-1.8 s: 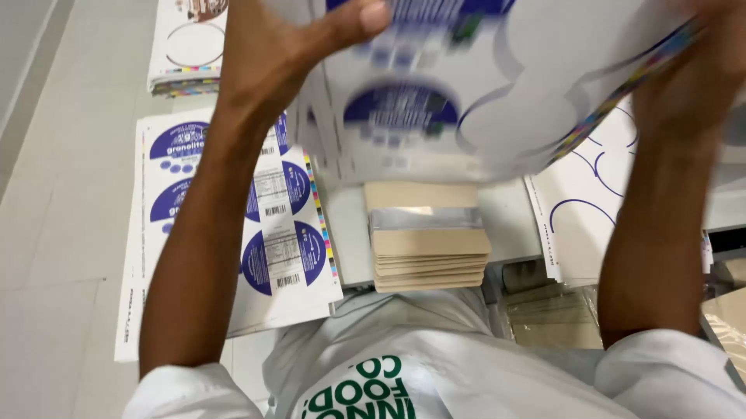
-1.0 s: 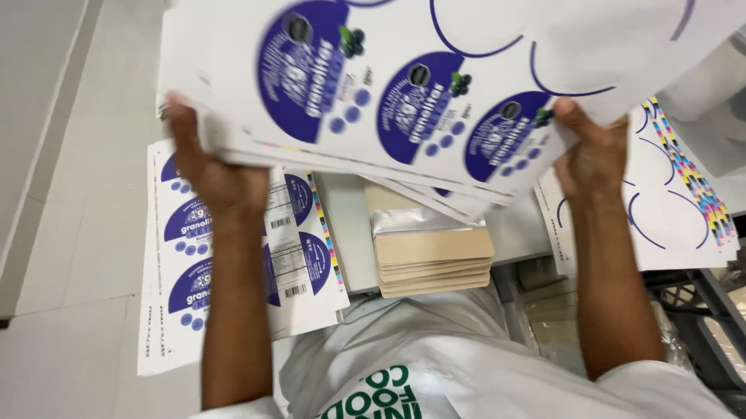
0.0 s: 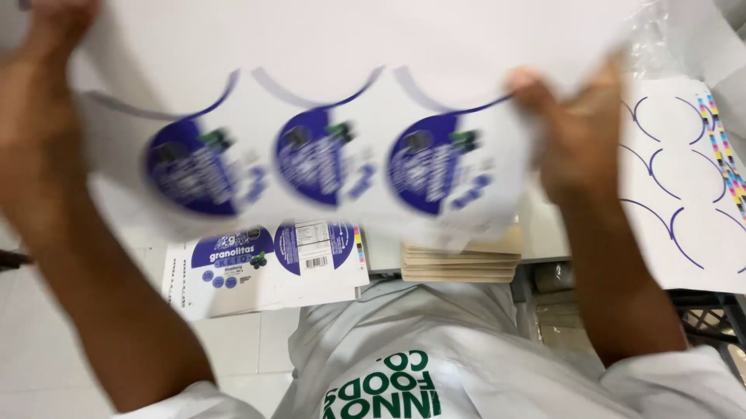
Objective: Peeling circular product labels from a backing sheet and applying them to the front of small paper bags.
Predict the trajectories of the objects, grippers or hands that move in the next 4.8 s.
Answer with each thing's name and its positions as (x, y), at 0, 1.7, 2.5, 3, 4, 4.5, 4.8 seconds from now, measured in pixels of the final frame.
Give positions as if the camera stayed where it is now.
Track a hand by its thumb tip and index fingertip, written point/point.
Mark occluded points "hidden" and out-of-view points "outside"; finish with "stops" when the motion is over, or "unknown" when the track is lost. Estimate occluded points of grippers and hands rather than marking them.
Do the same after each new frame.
stack of purple label sheets: (338, 105) (236, 213) stops
white label backing sheet: hidden (261, 121) (364, 158) (393, 135) (428, 125) (412, 141) (404, 136)
round purple granolitas label: hidden (326, 160) (425, 171) (557, 254) (558, 381) stops
round purple granolitas label: hidden (259, 179) (352, 191) (399, 171) (370, 137) (395, 389) (395, 389)
round purple granolitas label: hidden (199, 191) (285, 189) (321, 186) (349, 204) (373, 191) (374, 181)
right hand: (511, 80)/(541, 36) (382, 183)/(385, 149) (466, 206)/(455, 194) (529, 192)/(519, 181) (476, 188)/(474, 179) (497, 160)/(486, 163) (408, 193)/(416, 183)

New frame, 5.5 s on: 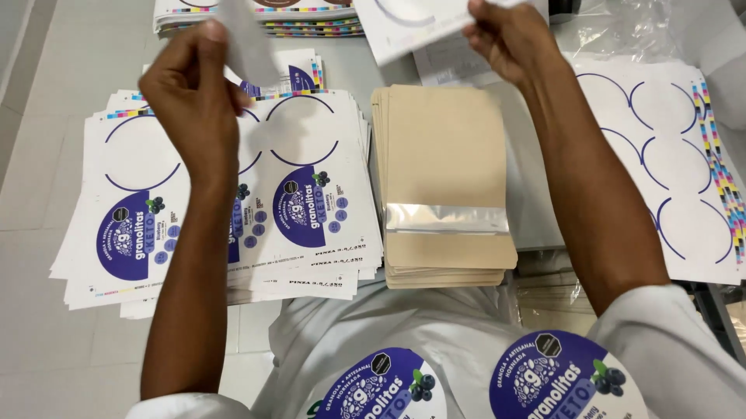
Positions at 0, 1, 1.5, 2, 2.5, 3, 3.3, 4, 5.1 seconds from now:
white label backing sheet: (425, 17) (462, 35) stops
round purple granolitas label: (379, 388) (379, 388) (379, 388) (379, 388) (389, 381) (427, 180) (444, 161) (439, 158) (571, 146)
round purple granolitas label: (247, 47) (454, 162) (443, 159) (451, 157) (570, 149) (566, 152) (566, 152) (566, 152) hidden
kraft paper bag with window: (446, 177) (446, 177) (446, 177) (455, 171) (573, 167) (572, 168) (572, 168) (572, 168) hidden
kraft paper bag with window: hidden hidden hidden hidden (444, 174) (444, 174) (444, 174) (444, 174) (573, 162)
left hand: (211, 27)/(235, 52) (422, 129)/(411, 152) (407, 121)/(394, 91) (420, 108)/(414, 89) (394, 343)/(394, 334) (430, 159)/(420, 118) (414, 138)/(402, 159) (398, 120)/(390, 92) (560, 334)/(562, 328)
right hand: (469, 3)/(473, 14) (489, 134)/(491, 152) (456, 150)/(466, 135) (489, 182)/(513, 139) (626, 154)/(639, 139) (461, 167)/(463, 182) (482, 142)/(479, 159) (414, 200)/(399, 156) (616, 142)/(635, 124)

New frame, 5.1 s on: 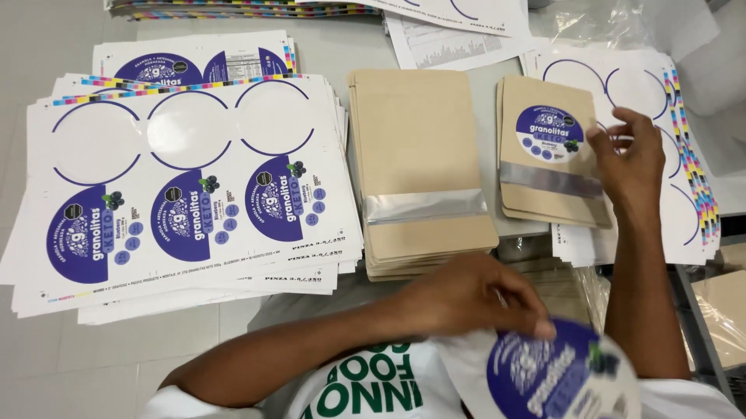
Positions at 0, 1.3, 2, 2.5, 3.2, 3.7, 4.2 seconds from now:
white label backing sheet: (184, 184) (184, 184) (184, 184) (190, 173) (309, 153) (330, 119) (383, 134)
round purple granolitas label: (559, 372) (413, 146) (433, 130) (558, 140) stops
round purple granolitas label: (286, 198) (286, 198) (286, 198) (280, 188) (390, 155) (394, 93) (536, 381)
round purple granolitas label: (195, 214) (195, 214) (195, 214) (204, 213) (309, 192) (330, 147) (374, 155)
round purple granolitas label: (94, 233) (94, 233) (94, 233) (83, 238) (224, 209) (248, 195) (296, 187)
kraft paper bag with window: (420, 161) (420, 161) (436, 147) (562, 156) stops
left hand: (543, 327)/(544, 320) (380, 123)/(362, 109) (378, 81)/(364, 51) (273, 81)/(246, 45) (426, 182)/(418, 163) (383, 157)/(400, 162) (420, 190)/(402, 157)
right hand: (593, 130)/(611, 113) (447, 126)/(459, 134) (490, 154)/(503, 148) (566, 133)/(585, 111) (439, 171)/(422, 164) (493, 178)/(486, 153) (429, 185)/(438, 165)

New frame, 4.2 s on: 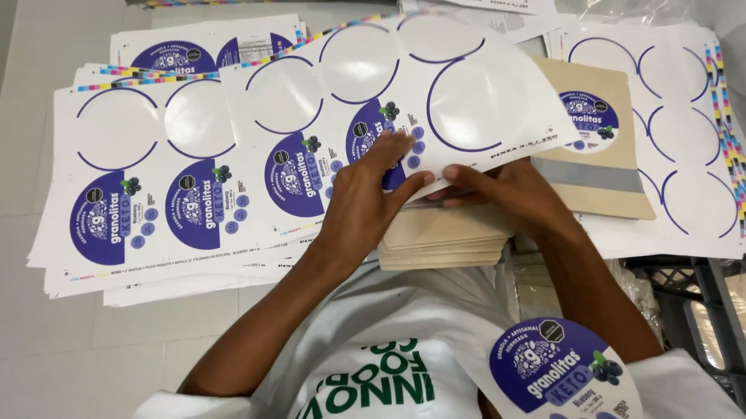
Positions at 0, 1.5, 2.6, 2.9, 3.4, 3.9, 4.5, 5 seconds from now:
white label backing sheet: (390, 116) (410, 96) outside stops
round purple granolitas label: (385, 140) (365, 376) (365, 376) (365, 376) (365, 376) (365, 376) (365, 376) (378, 247)
round purple granolitas label: (303, 172) (342, 152) (368, 60) (420, 127) (432, 129) (423, 131) (485, 98) (574, 117)
kraft paper bag with window: (441, 221) (441, 221) (441, 221) (441, 221) (441, 221) (441, 221) (489, 113) (579, 133)
left hand: (431, 176)/(413, 142) (378, 185)/(355, 145) (330, 99)/(335, 74) (409, 152)/(383, 81) (402, 103)/(389, 123) (390, 90)/(373, 54) (401, 139)/(393, 89) (365, 210)/(373, 201)
right hand: (441, 170)/(452, 151) (399, 163)/(402, 175) outside/(421, 46) (459, 111)/(453, 130) (469, 101)/(470, 117) (417, 147)/(414, 102) (534, 127)/(540, 132) (594, 114)/(607, 98)

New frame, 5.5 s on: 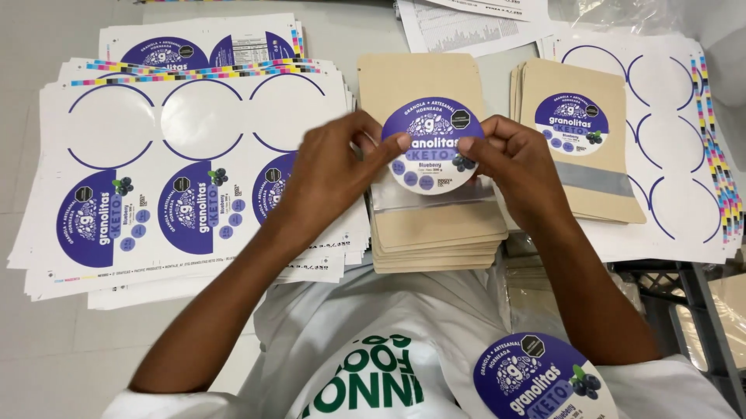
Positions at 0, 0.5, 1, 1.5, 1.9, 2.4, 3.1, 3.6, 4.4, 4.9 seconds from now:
white label backing sheet: (195, 177) (195, 177) (195, 177) (195, 177) (195, 177) (195, 177) (195, 177) (195, 177) (195, 177) (198, 149)
round purple granolitas label: (543, 382) (543, 382) (543, 382) (543, 382) (548, 372) (462, 202) (421, 128) (422, 128) (528, 89) (588, 126)
round purple granolitas label: (431, 145) (426, 130) (419, 130) (445, 123) (587, 108) (578, 113) (578, 113) (578, 113) hidden hidden
round purple granolitas label: (280, 189) (280, 189) (280, 189) (280, 189) (280, 189) (280, 189) (280, 189) (280, 189) (280, 189) (285, 164)
round purple granolitas label: (202, 206) (202, 206) (202, 206) (202, 206) (202, 206) (202, 206) (202, 206) (202, 206) (202, 206) (207, 192)
round purple granolitas label: (104, 218) (104, 218) (104, 218) (104, 218) (104, 218) (104, 218) (104, 218) (104, 218) (104, 218) (86, 220)
kraft paper bag with window: (429, 149) (429, 149) (429, 149) (447, 137) (586, 127) (580, 130) (580, 130) (580, 130) hidden hidden
kraft paper bag with window: hidden hidden hidden hidden (427, 143) (427, 143) (427, 143) (427, 143) (531, 109) (591, 144)
left hand: (408, 138)/(382, 135) (394, 112)/(383, 127) (382, 93)/(365, 52) (397, 58)/(382, 37) (539, 345)/(529, 347) (452, 179)/(458, 135) (390, 115)/(379, 119) (384, 93)/(370, 68) (356, 74)/(341, 33) (274, 46)/(246, 9)
right hand: (459, 142)/(467, 151) (461, 103)/(462, 120) (417, 142)/(412, 99) (479, 149)/(496, 121) (626, 127)/(643, 109) (476, 176)/(482, 176) (456, 104)/(462, 124) (414, 203)/(391, 158) (580, 117)/(588, 112) (522, 118)/(540, 84)

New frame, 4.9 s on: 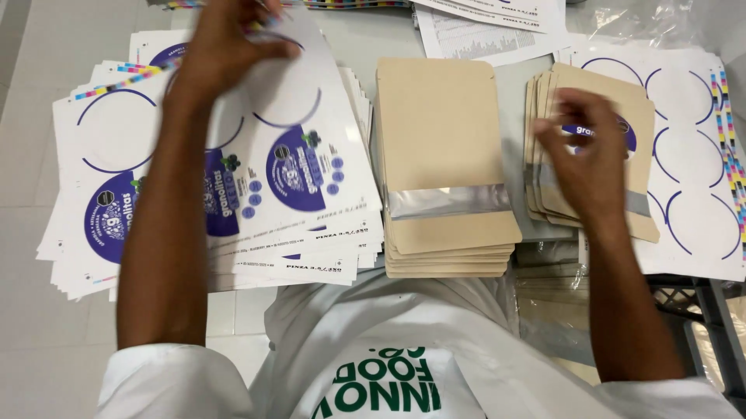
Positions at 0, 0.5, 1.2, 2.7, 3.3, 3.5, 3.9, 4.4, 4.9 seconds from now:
white label backing sheet: (221, 151) (297, 147) (339, 156) (416, 128) (442, 117) (437, 114) (492, 75) (414, 40) (498, 12)
round purple granolitas label: (305, 168) (394, 160) (423, 173) (555, 374) stops
round purple granolitas label: (227, 192) (280, 185) (337, 201) (389, 151) (422, 378) stops
round purple granolitas label: (113, 215) (206, 219) (253, 213) (311, 189) (375, 174) (376, 168) (390, 128) (268, 17) (409, 90)
left hand: (296, 54)/(271, 18) (418, 138)/(403, 86) (452, 202)/(449, 188) (389, 154)/(392, 152) (389, 317)/(426, 273) (408, 198)/(390, 164) (394, 136)/(398, 146) outside/(214, 41) (382, 136)/(386, 91)
right hand: (537, 129)/(556, 96) (438, 168)/(426, 162) (459, 201)/(450, 178) (447, 188)/(442, 161) (510, 154)/(499, 161) (441, 187)/(437, 162) (449, 153)/(444, 153) (468, 21)/(482, 37) (458, 44)/(435, 91)

